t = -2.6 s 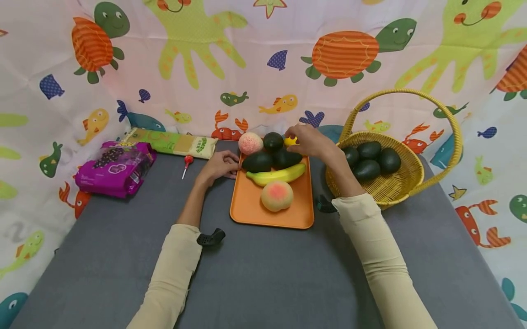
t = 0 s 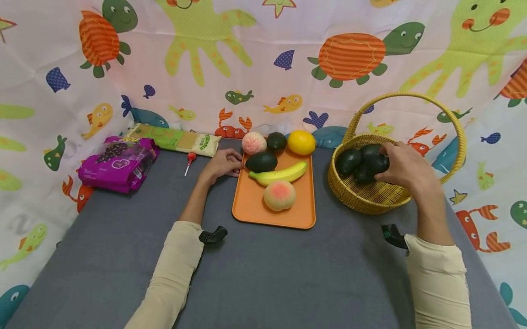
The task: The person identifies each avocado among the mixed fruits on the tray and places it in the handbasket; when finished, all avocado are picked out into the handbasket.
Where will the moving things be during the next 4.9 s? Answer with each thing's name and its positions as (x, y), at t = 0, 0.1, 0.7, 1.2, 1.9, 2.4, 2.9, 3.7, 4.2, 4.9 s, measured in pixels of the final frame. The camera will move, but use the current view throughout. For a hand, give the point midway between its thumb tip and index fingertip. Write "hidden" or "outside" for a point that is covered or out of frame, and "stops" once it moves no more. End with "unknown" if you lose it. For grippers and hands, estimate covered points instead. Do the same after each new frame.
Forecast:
dark green avocado: (377, 164) (381, 168) (391, 180) (397, 186) stops
dark green avocado: (261, 162) (261, 162) (261, 162) (261, 162) (261, 162) (261, 162) (261, 162) (260, 163) (260, 163) (281, 145)
right hand: (377, 166) (381, 171) (396, 180) (395, 178) (342, 154) (302, 155) (271, 161) (260, 165) (263, 163) (284, 147)

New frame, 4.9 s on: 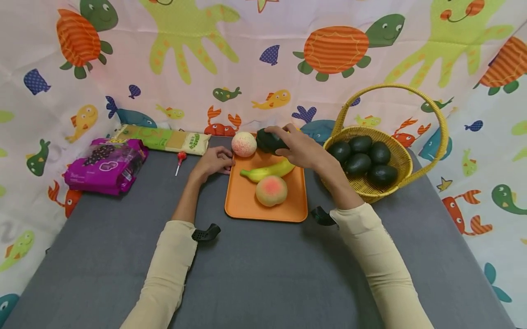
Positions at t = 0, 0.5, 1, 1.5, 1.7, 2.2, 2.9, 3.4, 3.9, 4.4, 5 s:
dark green avocado: (270, 141) (316, 135) (343, 153) (339, 167) (339, 168) (340, 170) (338, 170) (338, 170) hidden hidden hidden
right hand: (272, 142) (316, 137) (343, 155) (337, 170) (337, 170) (337, 163) (320, 150) (290, 140) (272, 139) (267, 141) (265, 146)

